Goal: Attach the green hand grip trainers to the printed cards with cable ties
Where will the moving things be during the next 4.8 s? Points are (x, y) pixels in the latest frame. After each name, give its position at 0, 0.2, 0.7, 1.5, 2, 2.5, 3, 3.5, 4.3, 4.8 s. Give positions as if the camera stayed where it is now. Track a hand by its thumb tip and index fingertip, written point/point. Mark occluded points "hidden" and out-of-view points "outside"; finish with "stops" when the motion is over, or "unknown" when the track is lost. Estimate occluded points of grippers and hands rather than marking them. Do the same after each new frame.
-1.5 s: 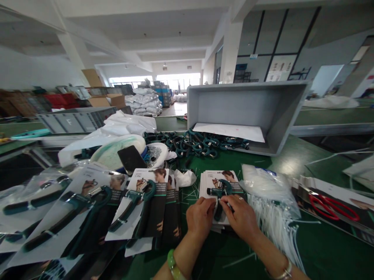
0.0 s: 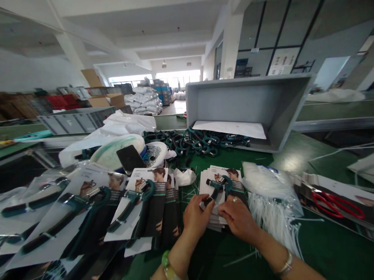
red-handled scissors: (330, 202) (330, 202) (330, 202) (258, 211) (244, 199) (241, 200) (246, 208) (240, 202) (235, 201) (350, 205)
green hand grip trainer: (221, 188) (221, 189) (222, 190) (226, 189) (227, 186) (225, 187) (222, 187) (223, 189) (220, 187) (179, 172)
printed card: (220, 195) (221, 196) (224, 198) (227, 199) (228, 197) (226, 197) (222, 196) (221, 197) (218, 196) (183, 180)
white cable tie: (213, 207) (217, 205) (212, 201) hidden hidden hidden (217, 201) (221, 201) (218, 202) hidden
left hand: (213, 203)/(210, 197) (216, 199)/(211, 197) (215, 200)/(210, 202) (222, 195)/(222, 197) (222, 194)/(223, 197) (223, 194)/(223, 197) (211, 195)/(207, 196) (212, 197)/(208, 199) (211, 196)/(209, 200) (162, 188)/(160, 179)
right hand: (222, 211)/(222, 216) (225, 210)/(223, 214) (256, 200)/(253, 200) (265, 216)/(256, 202) (250, 199)/(238, 190) (245, 198)/(237, 192) (244, 223)/(242, 208) (241, 216)/(236, 202) (238, 218)/(234, 206) (349, 202)/(343, 202)

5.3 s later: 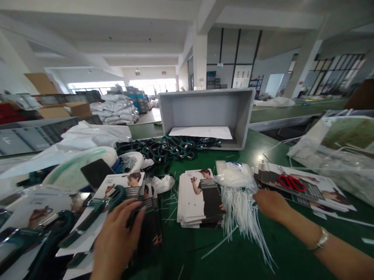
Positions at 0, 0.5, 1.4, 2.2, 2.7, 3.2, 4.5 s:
printed card: (202, 196) (200, 193) (196, 189) (197, 189) (208, 199) (191, 196) (204, 197)
white cable tie: hidden (250, 186) (211, 197) (209, 205) (205, 197) (200, 190) hidden
left hand: (143, 211)/(141, 204) (190, 193)/(183, 192) (192, 191)/(189, 185) (198, 202)/(194, 190) (195, 200)/(194, 187) (188, 200)/(194, 194) (192, 201)/(191, 189)
right hand: (262, 200)/(258, 204) (254, 189)/(253, 191) (207, 192)/(210, 199) (198, 190)/(203, 201) (209, 189)/(208, 192) (198, 189)/(196, 194) (207, 183)/(204, 178)

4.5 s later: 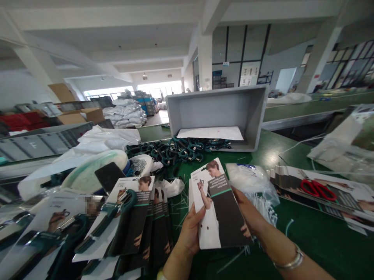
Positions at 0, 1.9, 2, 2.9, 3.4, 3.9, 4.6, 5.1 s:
printed card: (219, 205) hidden (213, 204) (210, 200) (213, 199) (216, 202) (216, 197) (229, 195)
white cable tie: hidden (271, 212) (268, 207) (231, 196) (223, 208) (229, 209) (214, 206) (233, 209)
right hand: (222, 190)/(217, 184) (272, 212)/(273, 215) (268, 206)/(269, 209) (229, 194)/(234, 198) (222, 204)/(226, 210) (229, 203)/(231, 203) (228, 224)/(225, 209) (243, 209)/(237, 205)

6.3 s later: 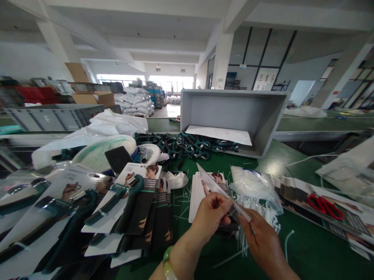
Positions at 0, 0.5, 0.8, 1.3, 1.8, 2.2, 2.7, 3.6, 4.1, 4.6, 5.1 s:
printed card: (222, 193) (211, 196) (211, 193) (213, 197) (214, 196) (213, 191) (219, 200) (215, 207) stops
green hand grip trainer: hidden hidden hidden hidden hidden (202, 150) (232, 153) (213, 196) (214, 199) (218, 198) (217, 196)
white cable tie: hidden (207, 180) (205, 175) hidden hidden hidden hidden hidden (212, 193) (218, 193) (217, 195)
white cable tie: (231, 208) (212, 212) (204, 204) (209, 209) (197, 205) (197, 205) (197, 205) hidden hidden hidden hidden
left hand: (233, 199)/(226, 206) (214, 216)/(215, 213) (203, 197)/(201, 203) (203, 199)/(198, 203) (208, 212)/(201, 193) (210, 212)/(204, 196) (208, 215)/(203, 196) (205, 204)/(206, 205) (204, 194)/(205, 189) (217, 192)/(220, 192) (213, 194)/(219, 193)
right hand: (241, 219)/(234, 206) (227, 217)/(217, 210) (217, 215)/(213, 210) (223, 205)/(223, 212) (204, 142)/(197, 140) (201, 151)/(201, 150) (229, 141)/(228, 142) (224, 210)/(214, 200) (218, 199)/(218, 201) stops

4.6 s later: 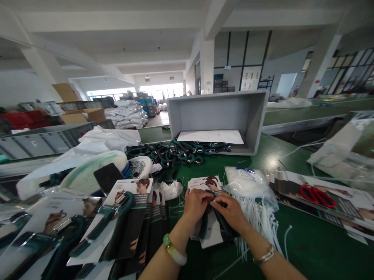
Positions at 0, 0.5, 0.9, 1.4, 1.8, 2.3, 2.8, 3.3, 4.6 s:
printed card: (212, 215) (212, 215) (212, 215) (212, 215) (212, 215) (212, 215) (212, 215) (208, 208) (206, 212)
left hand: (210, 198)/(214, 197) (206, 200)/(213, 198) (206, 200)/(213, 199) (211, 203)/(213, 201) (210, 200)/(214, 201) (205, 206)/(204, 196) (211, 203)/(207, 201) (212, 234)/(215, 227) (197, 224)/(199, 225)
right hand: (212, 202)/(213, 206) (209, 203)/(213, 208) (210, 203)/(213, 208) (211, 205)/(215, 209) (211, 202)/(210, 205) (211, 203)/(208, 205) (214, 210)/(211, 213) (229, 234)/(222, 225) (211, 225)/(210, 224)

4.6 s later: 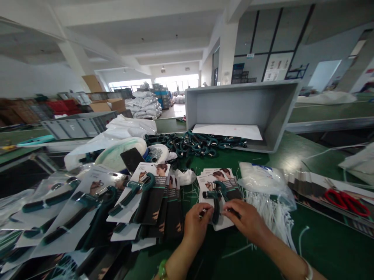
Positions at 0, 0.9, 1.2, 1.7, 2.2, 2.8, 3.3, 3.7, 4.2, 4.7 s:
red-handled scissors: (344, 201) (344, 201) (344, 201) (344, 201) (344, 201) (344, 201) (338, 197) (301, 226) (246, 269) (223, 276)
white cable tie: (217, 213) (218, 207) (217, 206) (224, 200) (218, 209) (224, 210) hidden hidden hidden hidden
left hand: (210, 209)/(212, 210) (213, 209)/(217, 208) (215, 208)/(217, 209) (219, 210)/(221, 209) (212, 211)/(210, 210) (217, 206)/(213, 205) (218, 208)/(213, 207) (228, 201)/(225, 202) (222, 201)/(223, 204) (222, 202)/(222, 205)
right hand: (224, 211)/(223, 211) (222, 208)/(218, 208) (220, 209)/(216, 209) (228, 196)/(227, 197) (226, 215)/(224, 220) (230, 213)/(228, 220) (331, 174)/(359, 193) unknown

